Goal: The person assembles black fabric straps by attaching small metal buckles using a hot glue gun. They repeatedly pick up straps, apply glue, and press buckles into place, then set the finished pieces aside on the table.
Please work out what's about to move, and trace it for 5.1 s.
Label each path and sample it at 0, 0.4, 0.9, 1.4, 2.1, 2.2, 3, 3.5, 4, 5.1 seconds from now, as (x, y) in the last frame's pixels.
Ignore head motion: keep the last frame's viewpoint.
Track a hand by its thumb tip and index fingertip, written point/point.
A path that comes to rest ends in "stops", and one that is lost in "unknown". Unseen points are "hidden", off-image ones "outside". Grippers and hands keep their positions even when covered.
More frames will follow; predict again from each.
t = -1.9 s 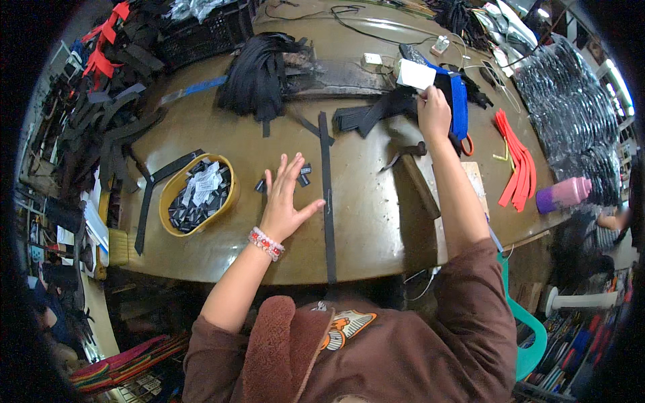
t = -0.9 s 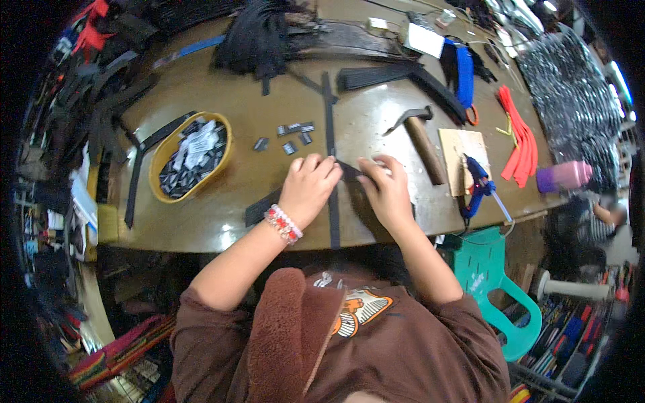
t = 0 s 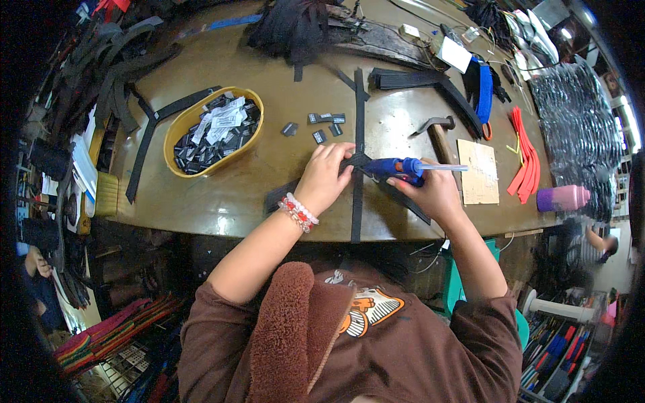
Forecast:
blue hot glue gun: (398, 169) (397, 152) (491, 198) stops
wooden-handled hammer: (440, 143) (440, 143) (440, 143) (440, 143) (440, 143) (440, 143) (440, 143) (440, 143) (440, 143) (399, 200)
narrow black strap: (359, 161) (359, 161) (359, 161) (359, 161) (359, 161) (359, 161) (365, 155) (363, 147) (363, 140) (393, 155)
wide black V-shaped strap: (358, 161) (359, 160) (359, 163) (359, 163) (359, 163) (359, 163) (369, 179) (366, 170) (363, 171) (371, 182)
small black label: hidden hidden (341, 116) (345, 97) (356, 160) (356, 160) (356, 163) (356, 165) (356, 164) (373, 181)
left hand: (349, 168)/(351, 147) (349, 168)/(352, 148) (335, 122)/(335, 117) (334, 115)/(337, 108) (350, 154)/(343, 148) (349, 155)/(341, 148) (355, 194)/(360, 183) (338, 189)/(354, 176) (338, 193)/(350, 181) (371, 248)/(385, 205)
right hand: (393, 185)/(406, 173) (389, 172)/(406, 163) (478, 207)/(490, 209) (428, 183)/(421, 178) (380, 171)/(382, 163) (380, 172)/(382, 164) (365, 191)/(362, 178) (360, 155)/(369, 155) (359, 157)/(369, 158) (405, 217)/(409, 185)

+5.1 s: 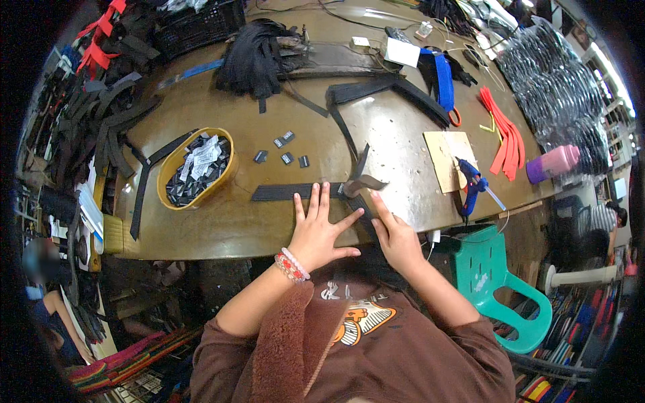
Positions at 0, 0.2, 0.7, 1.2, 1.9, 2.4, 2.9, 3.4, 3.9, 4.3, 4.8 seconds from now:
wooden-handled hammer: (371, 201) (381, 199) (414, 160) (403, 159) (410, 166) stops
narrow black strap: (355, 161) (355, 161) (310, 147) (325, 151) (329, 146) (322, 180) (336, 189) (335, 189) (334, 173) stops
wide black V-shaped strap: (341, 190) (341, 190) (330, 177) (317, 169) (331, 180) (327, 191) (333, 181) stops
small white and grey label: hidden hidden hidden hidden hidden hidden hidden (207, 155) (253, 154) (319, 187) (343, 195)
left hand: (357, 254)/(362, 210) (354, 252)/(359, 210) (317, 194)/(320, 183) (285, 180)/(301, 182) (321, 175)/(320, 162) (320, 190)/(323, 185) (280, 191)/(287, 188) (210, 164)/(206, 161) (253, 166)/(251, 159) (308, 193)/(307, 182) (330, 199)/(325, 175)
right hand: (382, 218)/(378, 186) (378, 223)/(377, 193) (416, 179)/(418, 154) (410, 182)/(411, 159) (331, 151)/(337, 149) (340, 191)/(334, 175) (350, 188)/(338, 173) (349, 186)/(341, 175) (323, 188)/(320, 172) (336, 187)/(338, 177) (352, 199)/(350, 187)

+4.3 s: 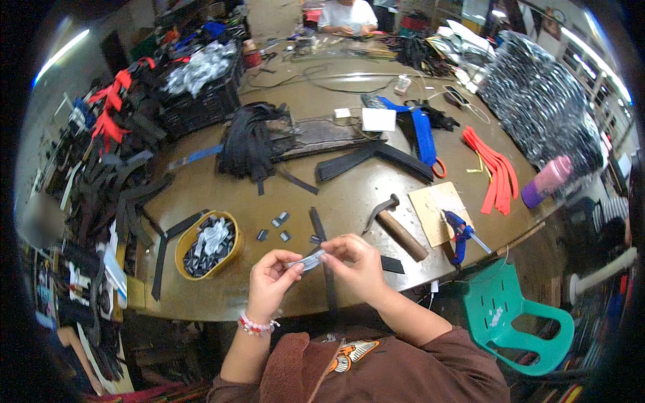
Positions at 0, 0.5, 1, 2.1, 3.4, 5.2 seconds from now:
blue hot glue gun: (461, 232) (461, 232) (461, 232) (379, 236) (456, 230) (456, 230)
narrow black strap: (322, 242) (322, 242) (322, 242) (322, 242) (322, 242) (320, 215)
small white and grey label: (310, 261) (323, 266) (322, 271) (303, 244) (359, 289) (331, 247)
left hand: (302, 267)/(299, 257) (319, 271)/(314, 251) (324, 277)/(320, 263) (300, 248)/(303, 244) (354, 289)/(354, 288) (307, 196)/(305, 188)
right hand: (325, 259)/(326, 251) (339, 269)/(337, 259) (336, 276)/(333, 266) (384, 248)/(391, 234) (368, 290)/(370, 287) (333, 251)/(323, 234)

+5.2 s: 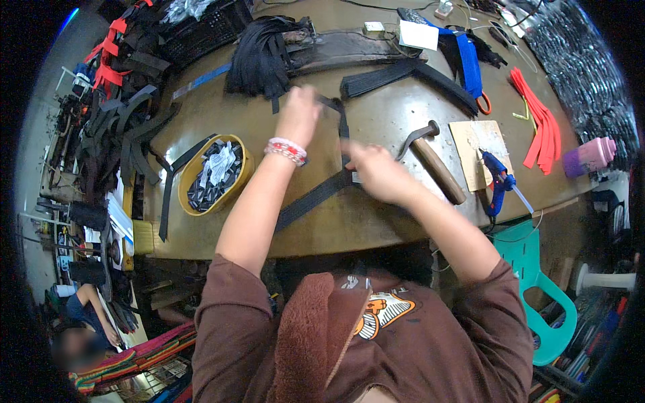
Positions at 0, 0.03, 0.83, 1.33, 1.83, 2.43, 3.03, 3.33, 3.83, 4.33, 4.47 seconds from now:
wooden-handled hammer: (433, 165) (433, 165) (391, 197) (448, 137) (443, 137) (434, 146) stops
narrow black strap: (344, 136) (344, 141) (344, 141) (330, 135) (151, 157) (154, 158) (154, 158) hidden hidden hidden hidden
wide black V-shaped strap: (348, 178) (349, 188) (349, 188) (321, 161) (168, 166) stops
narrow black strap: (328, 102) (328, 102) (328, 102) (328, 102) (328, 102) (341, 124) (339, 163) (342, 167) (341, 164) (339, 158) (340, 159)
left hand: (330, 115)/(327, 105) (332, 122)/(330, 109) (385, 247)/(384, 206) (318, 169)/(326, 161) (162, 170)/(168, 160) (343, 127)/(347, 118) (331, 101)/(330, 83) (347, 198)/(342, 160) (333, 204)/(338, 184) (329, 279)/(344, 279) (323, 271)/(352, 282)
right hand: (358, 180)/(347, 159) (369, 166)/(365, 142) (397, 219)/(392, 188) (451, 152)/(459, 134) (449, 156)/(455, 138) (400, 169)/(402, 147) (360, 245)/(352, 231) (351, 255)/(352, 243) (342, 250)/(347, 244) (342, 250)/(346, 242) (343, 250)/(345, 239)

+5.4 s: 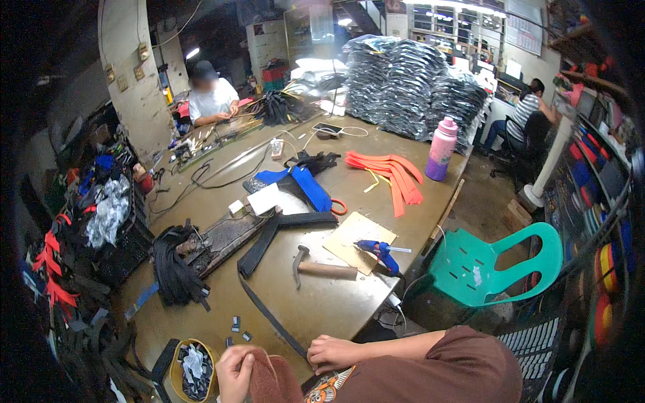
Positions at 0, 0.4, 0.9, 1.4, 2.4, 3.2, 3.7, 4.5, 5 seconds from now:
narrow black strap: (270, 317) (258, 304) (270, 320) (268, 318) (269, 321) (269, 320) (265, 309) (267, 322) (275, 327)
left hand: (253, 358)/(252, 351) (287, 337)/(281, 341) unknown
right hand: (318, 373)/(318, 367) (312, 372)/(309, 363) (316, 373)/(311, 364) (313, 372)/(312, 365) (314, 376)/(313, 367) (313, 376)/(313, 368) (302, 352)/(301, 348) (324, 368)/(315, 363) (329, 371)/(325, 366)

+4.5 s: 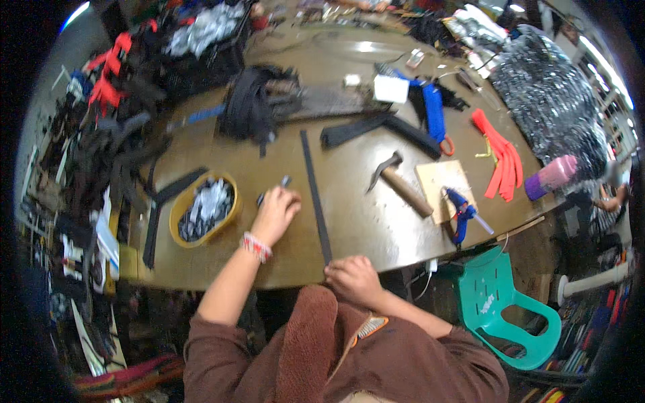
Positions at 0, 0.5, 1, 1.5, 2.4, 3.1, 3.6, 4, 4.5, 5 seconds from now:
blue hot glue gun: (462, 210) (462, 210) (463, 209) (358, 212) (468, 209) (466, 207) (466, 207) (466, 207) (466, 207) (473, 181)
wide black V-shaped strap: hidden hidden hidden hidden hidden (393, 119) (362, 119) (322, 210) (327, 215) (322, 213)
left hand: (294, 204)/(295, 195) (328, 239)/(320, 204) (327, 238)/(318, 201) (333, 239)/(322, 197) unknown
right hand: (331, 281)/(329, 271) (334, 286)/(334, 280) (457, 217)/(470, 212) (362, 225)/(374, 210) (460, 212)/(473, 210) (391, 123)/(399, 118) (368, 129)/(370, 119) (334, 210)/(333, 201) (364, 220)/(369, 211) (461, 189)/(470, 184)

